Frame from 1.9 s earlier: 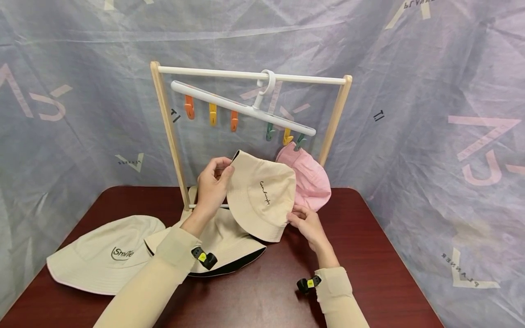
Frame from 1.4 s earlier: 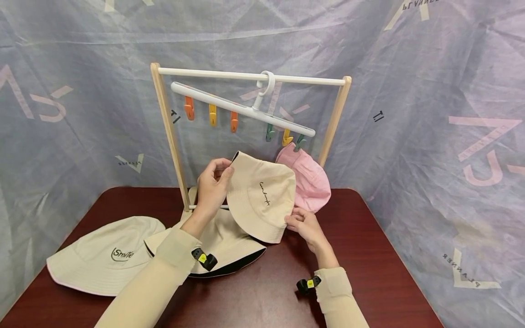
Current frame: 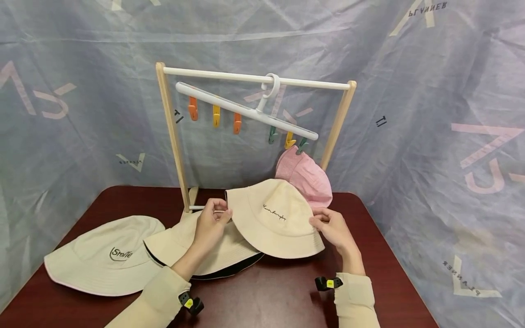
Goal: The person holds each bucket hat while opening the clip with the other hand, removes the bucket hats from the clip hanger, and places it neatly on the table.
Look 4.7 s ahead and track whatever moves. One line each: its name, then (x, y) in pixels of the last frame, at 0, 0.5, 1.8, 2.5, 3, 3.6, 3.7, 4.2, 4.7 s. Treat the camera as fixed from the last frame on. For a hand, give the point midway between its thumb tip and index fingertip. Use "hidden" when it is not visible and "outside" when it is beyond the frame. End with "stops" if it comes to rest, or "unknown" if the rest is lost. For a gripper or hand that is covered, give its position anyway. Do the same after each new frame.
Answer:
beige bucket hat with black script: (275, 218) (280, 226) (286, 234) (287, 236) stops
left hand: (230, 209) (233, 222) (240, 228) (242, 232) (242, 233) (241, 234) (240, 235) stops
right hand: (310, 216) (314, 217) (320, 219) (320, 220) (318, 222) (317, 225) stops

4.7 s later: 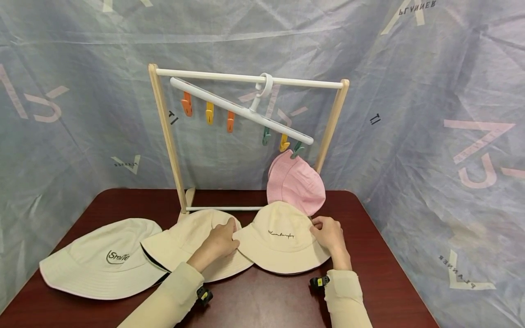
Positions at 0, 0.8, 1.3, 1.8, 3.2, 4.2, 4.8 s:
left hand: (235, 238) (242, 210) (251, 192) (260, 177) (277, 159) (281, 159) (282, 160)
right hand: (313, 225) (324, 208) (320, 176) (316, 159) (309, 149) (303, 151) (301, 148)

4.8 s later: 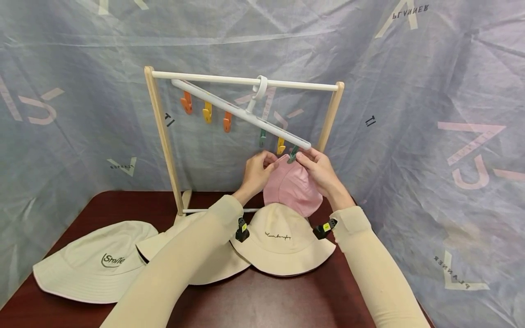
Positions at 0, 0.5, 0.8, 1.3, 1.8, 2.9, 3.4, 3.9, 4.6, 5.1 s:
right hand: (297, 150) (297, 149) (298, 148) (299, 146) (298, 146) (301, 143) stops

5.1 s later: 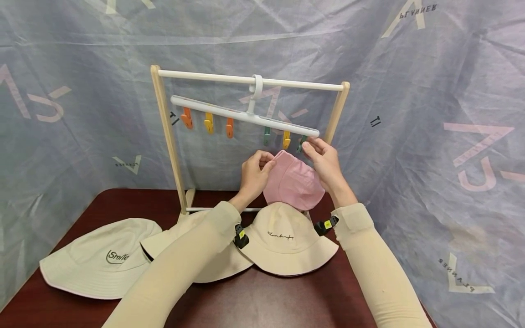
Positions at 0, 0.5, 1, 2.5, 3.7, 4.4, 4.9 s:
pink bucket hat: (293, 181) (292, 178) (290, 177) (281, 184) (286, 200) (305, 207) (324, 215)
left hand: (275, 160) (272, 158) (267, 157) (250, 165) (251, 189) (265, 206) (282, 220)
right hand: (306, 140) (310, 146) (315, 161) (307, 196) (319, 199) (336, 199) (351, 202)

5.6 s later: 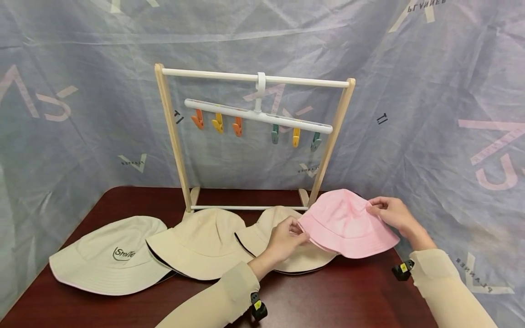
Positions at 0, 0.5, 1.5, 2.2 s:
pink bucket hat: (347, 224) (350, 229) (344, 235) (343, 235)
left hand: (307, 235) (313, 242) (313, 250) (313, 251)
right hand: (367, 206) (369, 211) (360, 219) (360, 220)

